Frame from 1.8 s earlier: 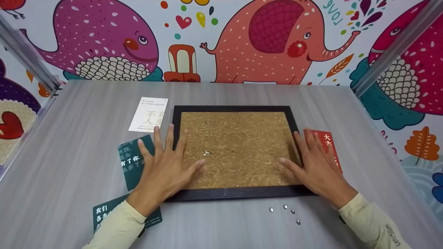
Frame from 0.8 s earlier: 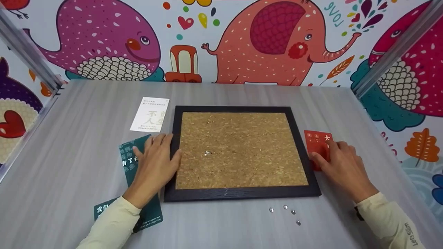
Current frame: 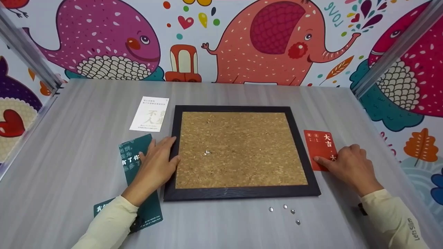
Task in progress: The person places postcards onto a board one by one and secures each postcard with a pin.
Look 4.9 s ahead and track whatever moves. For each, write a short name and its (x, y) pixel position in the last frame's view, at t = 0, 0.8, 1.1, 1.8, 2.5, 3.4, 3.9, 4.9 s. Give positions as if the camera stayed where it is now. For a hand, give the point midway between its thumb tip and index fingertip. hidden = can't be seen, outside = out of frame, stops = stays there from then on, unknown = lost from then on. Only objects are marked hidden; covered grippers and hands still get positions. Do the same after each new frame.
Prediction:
red postcard: (321, 150) (323, 151) (324, 150) (327, 142) (297, 141) (268, 138) (258, 138) (240, 135)
right hand: (327, 166) (330, 164) (334, 159) (343, 147) (311, 147) (283, 146) (272, 146) (254, 143)

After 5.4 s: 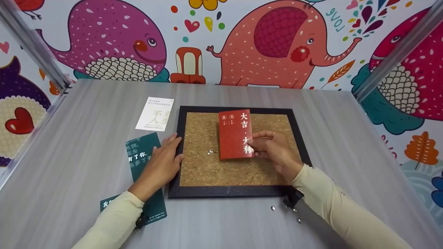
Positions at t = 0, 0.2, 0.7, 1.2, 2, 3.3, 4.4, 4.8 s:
red postcard: (236, 134) (232, 135) (226, 135) (220, 136) (212, 134) (204, 133) stops
right hand: (249, 143) (247, 144) (239, 144) (233, 144) (225, 141) (215, 141) stops

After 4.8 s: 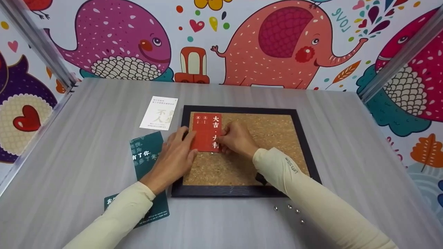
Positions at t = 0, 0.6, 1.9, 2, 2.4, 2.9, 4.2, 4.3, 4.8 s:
right hand: (217, 143) (217, 143) (234, 158) (237, 161) (252, 166) (260, 181) (275, 219) stops

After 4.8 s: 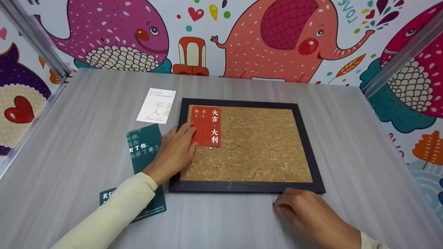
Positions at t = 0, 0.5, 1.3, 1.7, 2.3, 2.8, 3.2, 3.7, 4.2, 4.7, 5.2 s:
silver thumbtack: (274, 205) (274, 201) hidden hidden (278, 200) (275, 197) (274, 195) (271, 192) (263, 176) (259, 166) (253, 157)
right hand: (276, 215) (277, 211) (278, 206) (276, 211) (277, 204) (277, 208) (277, 207) (271, 198) (263, 182) (259, 172) (253, 163)

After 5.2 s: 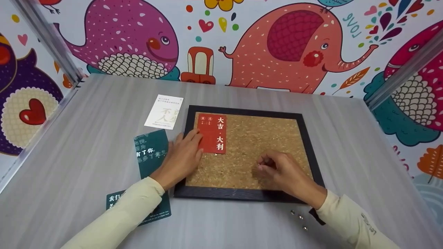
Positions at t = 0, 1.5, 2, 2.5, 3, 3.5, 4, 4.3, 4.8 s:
silver thumbtack: (258, 165) (240, 139) (238, 132) (236, 129) (234, 125) (232, 121) (228, 118) (225, 117) (222, 118)
right hand: (258, 170) (241, 143) (239, 136) (237, 132) (235, 128) (233, 123) (229, 121) (226, 119) (223, 119)

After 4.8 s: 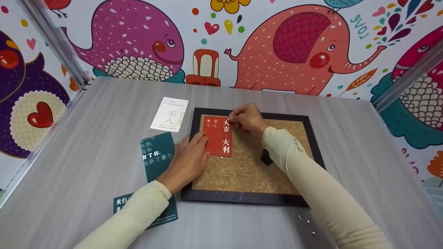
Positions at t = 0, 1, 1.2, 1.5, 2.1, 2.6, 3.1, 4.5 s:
right hand: (229, 121) (230, 122) (230, 123) (230, 123) (229, 123) (230, 122) (229, 122) (243, 125)

